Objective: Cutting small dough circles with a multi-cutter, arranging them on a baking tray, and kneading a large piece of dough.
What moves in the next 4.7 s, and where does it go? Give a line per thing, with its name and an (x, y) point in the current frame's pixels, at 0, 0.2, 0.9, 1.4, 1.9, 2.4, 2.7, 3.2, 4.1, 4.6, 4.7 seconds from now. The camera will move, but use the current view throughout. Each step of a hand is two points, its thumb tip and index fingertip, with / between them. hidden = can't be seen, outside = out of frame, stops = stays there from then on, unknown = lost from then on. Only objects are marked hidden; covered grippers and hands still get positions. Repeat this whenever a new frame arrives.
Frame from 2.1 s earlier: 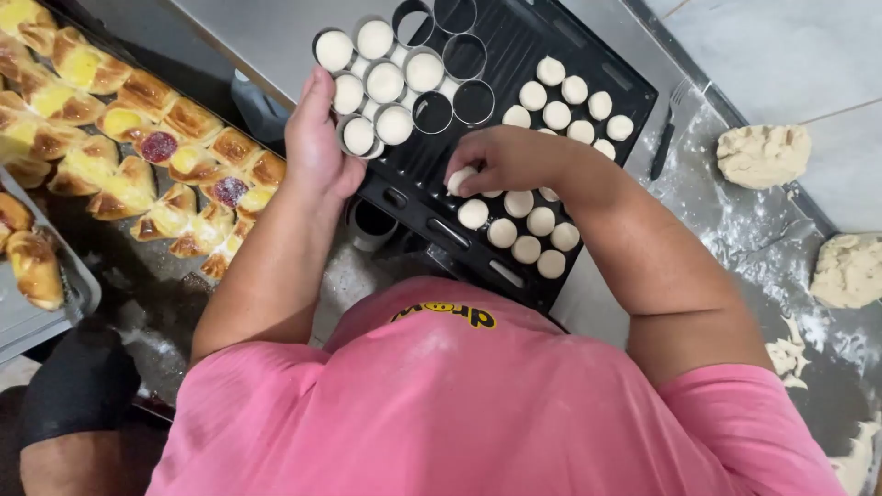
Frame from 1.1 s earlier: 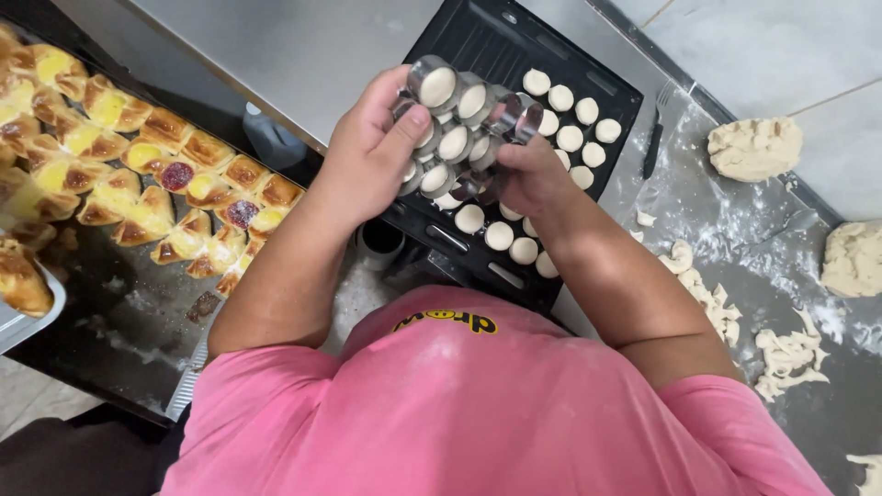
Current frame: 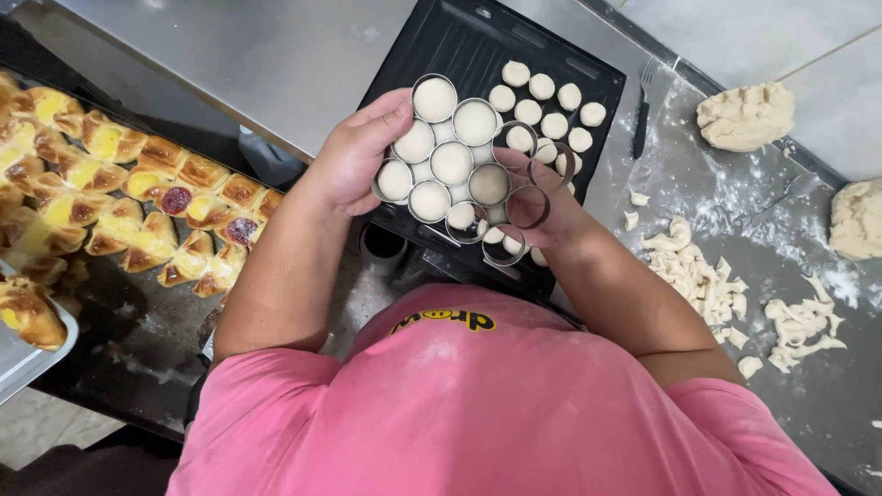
metal multi-ring dough cutter: (473, 169) (472, 171) (418, 142) (419, 149) (441, 166) (489, 123) (498, 136) (522, 203) (586, 243) (571, 235) (565, 234)
small dough round: (488, 183) (484, 184) (476, 126) (447, 157) stops
small dough round: (394, 179) (394, 180) (343, 167) (346, 173) (382, 149) (427, 59) (454, 79) (494, 164) (456, 125) stops
small dough round: (429, 201) (428, 202) (383, 179) (384, 183) (405, 177) (444, 125) (462, 129) (497, 205) (567, 239) (547, 218) (541, 215)
small dough round: (434, 98) (434, 101) (360, 75) (364, 86) (444, 101) (553, 26) (551, 68) (567, 150) (636, 195) (621, 196) (618, 195)
small dough round: (413, 141) (413, 142) (352, 124) (356, 132) (412, 127) (491, 43) (505, 73) (533, 155) (608, 198) (587, 189) (581, 187)
small dough round: (474, 123) (473, 124) (407, 88) (409, 100) (463, 135) (547, 94) (547, 120) (561, 191) (591, 218) (604, 231) (600, 229)
small dough round: (451, 163) (450, 164) (395, 136) (397, 143) (434, 157) (495, 111) (504, 125) (531, 199) (596, 236) (572, 225) (566, 224)
left hand: (410, 108)/(431, 98) (409, 110)/(430, 101) (341, 90)/(366, 72) (340, 97)/(360, 81) (433, 97)/(442, 97) outside (407, 64)/(487, 73) (481, 156)/(500, 157) (463, 133)/(464, 126) (548, 198)/(560, 171) (545, 229)/(561, 187)
right hand: (526, 162)/(492, 151) (500, 158)/(487, 155) (477, 128)/(471, 115) (456, 128)/(442, 112) (463, 135)/(447, 118) (562, 89)/(525, 51) (562, 113)/(548, 82) (564, 181)/(556, 168) (636, 232)/(608, 201) (619, 229)/(618, 208) (617, 231)/(618, 209)

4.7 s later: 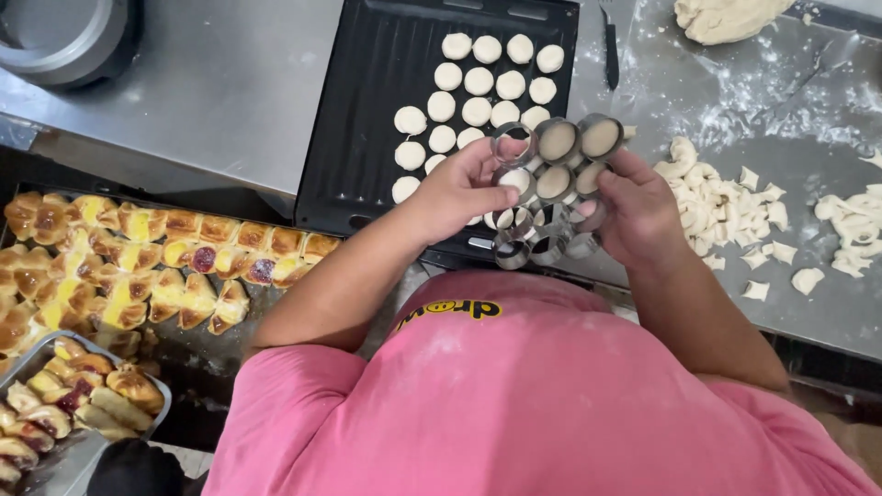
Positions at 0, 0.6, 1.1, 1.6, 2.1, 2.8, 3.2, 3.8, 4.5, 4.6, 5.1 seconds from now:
metal multi-ring dough cutter: (554, 193) (546, 199) (588, 200) (646, 237) (632, 238) (620, 237) (620, 237) (620, 237) (628, 234) (643, 226) (687, 216)
small dough round: (514, 183) (506, 192) (498, 184) (525, 190) (526, 206) (536, 210) (415, 69) (415, 76) stops
small dough round: (599, 136) (590, 145) (637, 143) (686, 193) (658, 190) (653, 192) (651, 193) (651, 193) (659, 185) (671, 172) (679, 168)
small dough round: (557, 141) (545, 148) (603, 146) (648, 193) (626, 194) (620, 196) (620, 196) (620, 196) (623, 190) (632, 180) (646, 201)
small dough round: (590, 178) (583, 184) (633, 205) (681, 225) (661, 219) (658, 221) (655, 222) (655, 222) (662, 215) (676, 204) (708, 187)
small dough round: (553, 182) (543, 188) (595, 189) (645, 226) (630, 225) (627, 225) (625, 225) (625, 225) (629, 221) (641, 211) (682, 219)
left hand: (516, 198)/(522, 150) (526, 192)/(520, 173) (503, 186)/(515, 163) (526, 191)/(534, 170) (528, 210)/(539, 185) (543, 219)/(547, 194) (417, 73)/(423, 64) (485, 81)/(490, 54) (596, 191)/(600, 181) (606, 184)/(609, 173) (641, 230)/(636, 167)
right hand: (603, 175)/(598, 152) (593, 181)/(590, 155) (621, 177)/(611, 144) (688, 223)/(685, 203) (662, 217)/(676, 201) (614, 215)/(623, 210) (735, 196)/(751, 179) (683, 272)/(692, 283) (683, 270)/(687, 266) (705, 257)/(704, 250) (795, 208)/(770, 191)

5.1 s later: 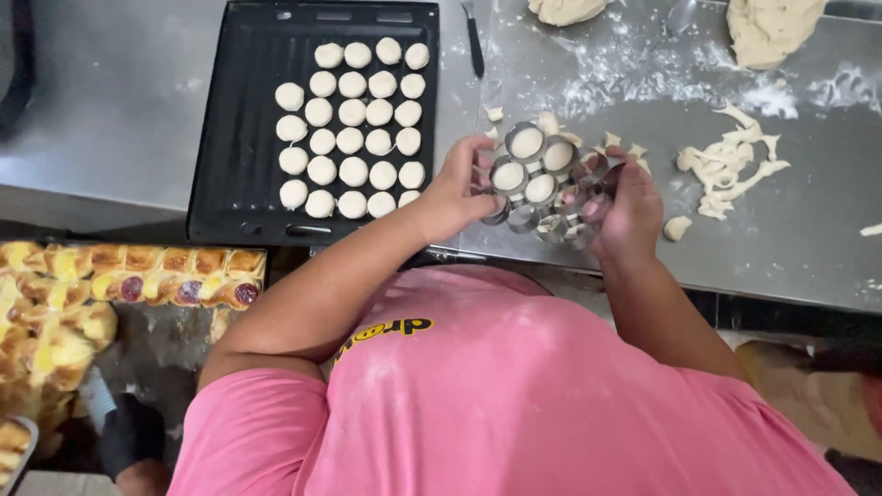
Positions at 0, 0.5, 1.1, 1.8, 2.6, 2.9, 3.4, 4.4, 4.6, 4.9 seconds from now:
metal multi-ring dough cutter: (549, 186) (528, 187) (544, 186) (542, 184) (543, 179) (536, 185) (536, 187) (568, 187) (576, 184) (561, 191)
small dough round: (525, 142) (475, 149) (390, 100) (296, 65) stops
small dough round: (509, 176) (481, 197) (499, 187) (498, 174) (497, 171) (492, 178) (468, 171) (355, 155) (268, 169) (272, 198)
small dough round: (557, 156) (514, 160) (538, 155) (538, 151) (537, 148) (528, 154) (527, 158) (569, 153) (577, 152) (558, 159)
small dough round: (540, 189) (512, 192) (532, 189) (530, 185) (528, 180) (521, 187) (522, 192) (560, 188) (568, 187) (551, 194)
left hand: (500, 203)/(490, 146) (485, 163)/(489, 136) (404, 108)/(397, 90) (294, 57)/(289, 46) (501, 174)/(500, 153) (490, 181)/(493, 167) (487, 183)/(484, 173) (378, 156)/(372, 137) (287, 172)/(277, 154) (281, 200)/(268, 179)
right hand: (633, 164)/(612, 152) (603, 139)/(589, 129) (616, 134)/(596, 133) (613, 140)/(593, 126) (617, 139)/(601, 128) (607, 144)/(591, 133) (610, 147)/(594, 136) (646, 143)/(620, 135) (654, 141)/(629, 135) (631, 148)/(609, 141)

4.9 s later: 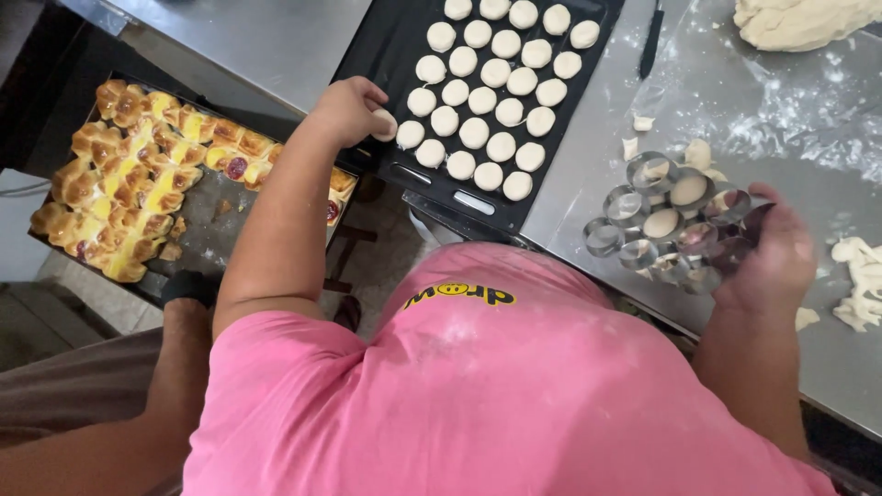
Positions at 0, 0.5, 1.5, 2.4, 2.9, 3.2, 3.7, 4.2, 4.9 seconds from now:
metal multi-ring dough cutter: (671, 223) (653, 224) (625, 225) (659, 236) (647, 240) (651, 237) (656, 209) (643, 203) (603, 216)
small dough round: (688, 189) (664, 190) hidden (462, 65) (343, 116) stops
small dough round: (660, 222) (640, 222) (604, 230) (641, 241) (632, 239) (633, 237) (636, 205) (620, 198) (594, 217)
left hand: (389, 130)/(384, 106) (482, 122)/(483, 98) (614, 198)/(615, 194) (474, 75)/(478, 46) (342, 116)/(342, 84) (371, 97)/(362, 58) (637, 206)/(622, 162) (622, 193)/(602, 153) (556, 144)/(585, 187)
right hand: (779, 207)/(755, 190) (764, 201)/(737, 191) (707, 189)/(691, 178) (758, 201)/(733, 197) (745, 199)/(718, 195) (748, 203)/(728, 197) (769, 196)/(756, 178) (745, 198)/(736, 178) (709, 195)/(690, 181)

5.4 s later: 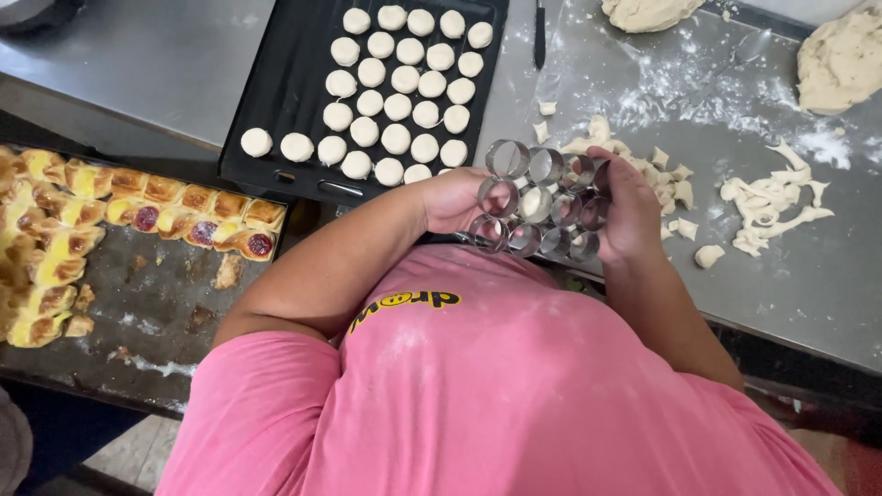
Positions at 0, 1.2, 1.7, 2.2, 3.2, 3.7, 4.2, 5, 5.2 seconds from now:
metal multi-ring dough cutter: (540, 201) (635, 165) stops
small dough round: (532, 203) (521, 182) (468, 196) (300, 97) (303, 114) stops
left hand: (521, 201)/(512, 208) (510, 204)/(519, 153) (443, 223)/(460, 183) (369, 254)/(370, 228) (347, 257)/(349, 234) (471, 264)/(486, 228) (586, 213)/(581, 211) (571, 206)/(566, 204) (570, 208)/(565, 205)
right hand: (616, 165)/(598, 159) (576, 153)/(586, 130) (459, 205)/(460, 182) (298, 107)/(289, 93) (508, 102)/(502, 89) (872, 400)/outside outside (846, 223)/(856, 215) outside

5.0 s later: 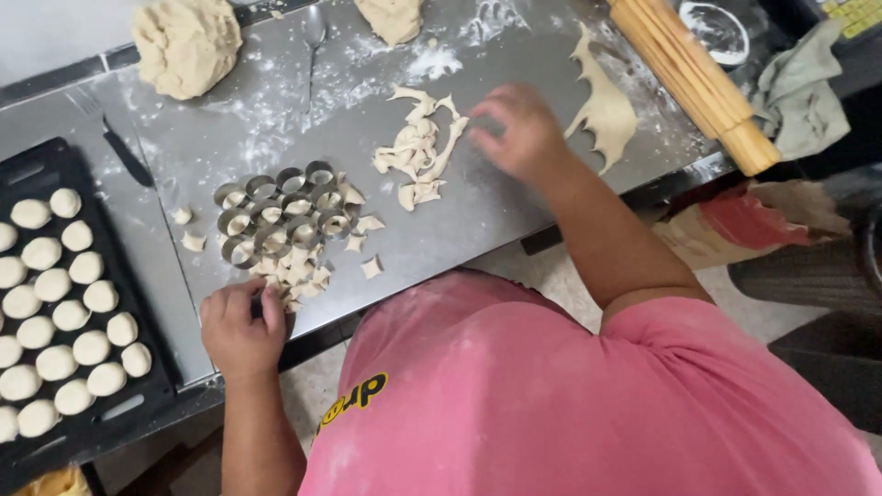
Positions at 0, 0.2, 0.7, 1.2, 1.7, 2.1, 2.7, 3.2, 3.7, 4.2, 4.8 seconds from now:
metal multi-ring dough cutter: (283, 215) (283, 215) (283, 215) (283, 215) (283, 215) (283, 215) (291, 199) (387, 190) (354, 211) (354, 215) (336, 205)
flat jagged dough sheet: (606, 110) (606, 110) (603, 108) (587, 86) (537, 149) (538, 159) (529, 158) (541, 154) stops
left hand: (266, 287)/(261, 288) (268, 288)/(263, 289) (273, 291)/(268, 285) (277, 291)/(271, 283) (274, 283)/(251, 275) (278, 271)/(229, 238) (256, 256)/(249, 251) (361, 241)/(344, 245) (342, 263)/(328, 262) (339, 268)/(320, 262) (324, 257)/(306, 266)
right hand: (472, 129)/(476, 116) (613, 89)/(626, 71) (591, 112)/(628, 82) (587, 79)/(587, 57) (545, 138)/(537, 108) (551, 135)/(555, 114) (551, 179)/(550, 168) (419, 263)/(407, 189) (381, 244)/(367, 200) (376, 262)/(350, 216) (391, 261)/(377, 225)

